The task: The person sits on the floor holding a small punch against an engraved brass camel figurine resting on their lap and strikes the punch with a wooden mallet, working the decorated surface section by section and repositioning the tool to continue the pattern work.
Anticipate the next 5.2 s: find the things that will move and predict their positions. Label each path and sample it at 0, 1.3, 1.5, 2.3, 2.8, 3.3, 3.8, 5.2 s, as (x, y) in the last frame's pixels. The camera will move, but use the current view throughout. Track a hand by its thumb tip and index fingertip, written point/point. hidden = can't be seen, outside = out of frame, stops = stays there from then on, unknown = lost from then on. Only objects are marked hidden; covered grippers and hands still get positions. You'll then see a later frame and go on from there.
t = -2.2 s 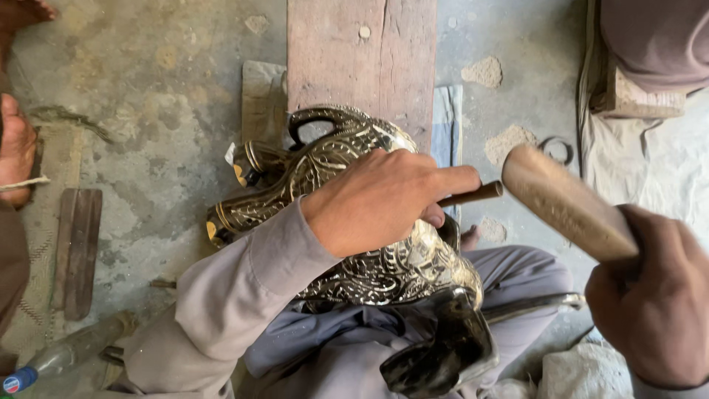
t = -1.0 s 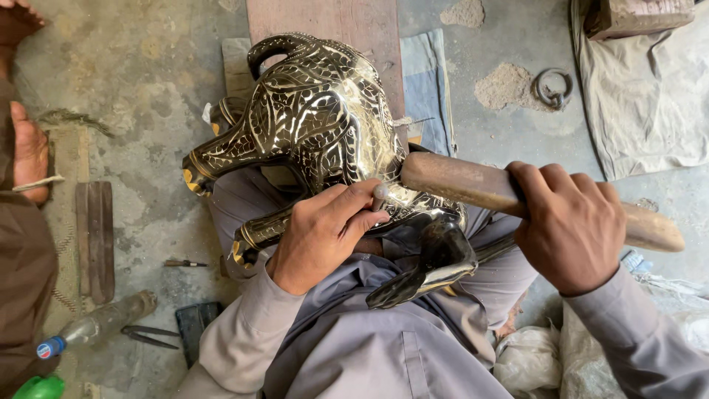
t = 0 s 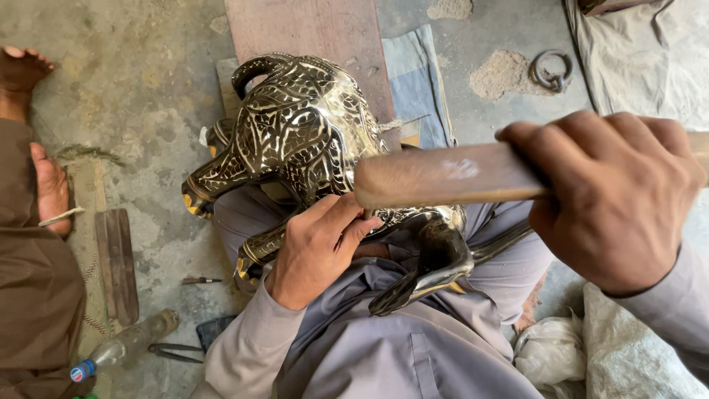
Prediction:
wooden mallet: (532, 172) (530, 181) (518, 165) (531, 176) (513, 164) (510, 161) (521, 180) (500, 187)
small engraving punch: (367, 213) (371, 203) (370, 196) (362, 213) (360, 214) (364, 211) (365, 218) (367, 208)
left hand: (377, 223)/(370, 194) (377, 217)/(369, 187) (374, 213)/(371, 183) (372, 225)/(360, 205) (372, 223)/(360, 201) (373, 222)/(363, 200) (372, 227)/(366, 203) (371, 224)/(364, 192)
right hand: (552, 184)/(524, 131) (526, 180)/(505, 154) (509, 174)/(502, 146) (515, 157)/(506, 148) (509, 172)/(503, 132) (517, 178)/(497, 142) (536, 189)/(513, 136) (528, 204)/(517, 165)

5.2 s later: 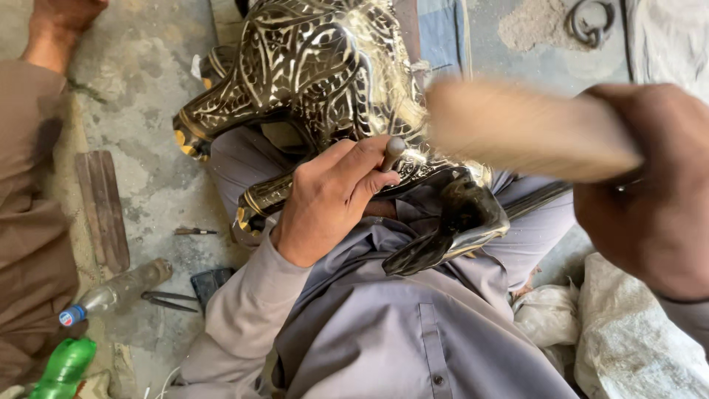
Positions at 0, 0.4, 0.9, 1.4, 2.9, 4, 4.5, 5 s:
wooden mallet: (559, 135) (535, 124) (525, 120) (518, 119) (522, 161) (602, 95) (519, 137) (531, 142)
small engraving punch: (392, 155) (384, 153) (370, 167) (374, 175) (377, 182) (381, 160) (386, 178) (389, 181)
left hand: (394, 175)/(392, 135) (391, 173)/(381, 139) (381, 184)/(370, 158) (384, 185)/(373, 162) (387, 192)/(384, 157) (387, 186)/(373, 150) (378, 194)/(377, 163) (380, 197)/(382, 169)
right hand: (590, 158)/(591, 106) (619, 165)/(606, 104) (569, 130)/(552, 97) (586, 145)/(552, 91) (588, 171)/(592, 103) (586, 148)/(572, 112) (585, 156)/(562, 130) (566, 159)/(578, 140)

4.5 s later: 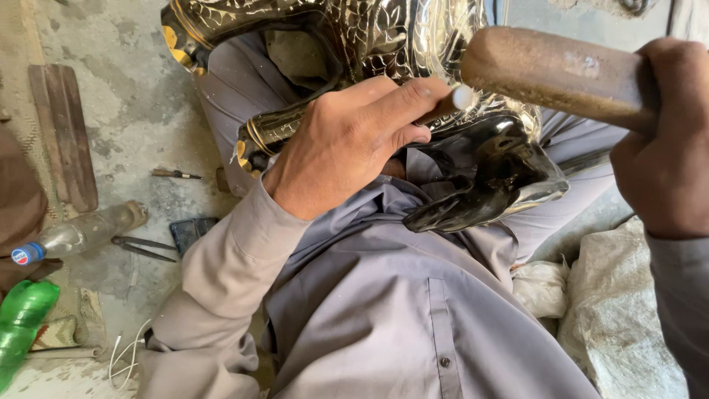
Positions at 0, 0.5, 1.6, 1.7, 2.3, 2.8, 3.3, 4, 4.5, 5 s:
wooden mallet: (587, 83) (598, 92) (663, 100) (704, 131) (611, 115) (681, 113) (623, 111) outside (409, 63) (430, 50)
small engraving punch: (445, 106) (447, 111) (464, 109) (466, 109) (473, 108) (475, 87) (385, 67) (350, 109) hidden hidden
left hand: (426, 129)/(444, 80) (427, 134)/(447, 91) (412, 122)/(453, 86) (415, 126)/(453, 88) (416, 117)/(466, 94) (434, 108)/(472, 67) (401, 95)/(386, 66) (383, 108)/(368, 101) (367, 127)/(358, 118) (384, 125)/(373, 114)
right hand: (663, 112)/(649, 75) (635, 115)/(661, 90) (651, 139)/(690, 98) (643, 149)/(686, 99) (637, 139)/(651, 110) (642, 120)/(652, 98) (666, 155)/(675, 105) (620, 6)/outside (552, 61)/outside (558, 50)/outside

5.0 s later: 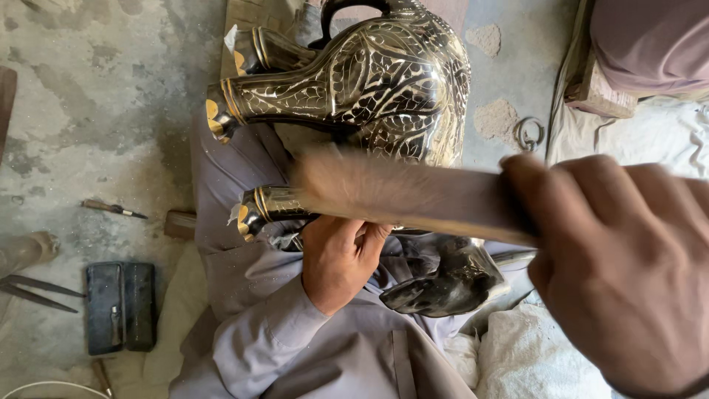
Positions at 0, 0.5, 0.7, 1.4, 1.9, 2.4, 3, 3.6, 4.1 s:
wooden mallet: (465, 202) (460, 220) (459, 220) (484, 176) (459, 226) (476, 216) (479, 225) (460, 168) (438, 208)
small engraving punch: hidden hidden hidden (374, 214) (368, 228) (364, 239) (363, 228) (361, 214) (350, 241)
left hand: (388, 220)/(381, 211) (391, 218)/(385, 204) (389, 218)/(381, 204) (396, 221)/(383, 214) (388, 224)/(386, 213) (391, 229)/(381, 221) (401, 223)/(387, 214) (382, 219)/(368, 210) (377, 229)/(364, 220)
right hand: (539, 222)/(525, 163) (542, 231)/(534, 166) (543, 245)/(529, 166) (552, 193)/(551, 164) (539, 246)/(523, 190) (544, 248)/(530, 183) (543, 234)/(533, 194) (563, 215)/(548, 137) (503, 231)/(478, 169)

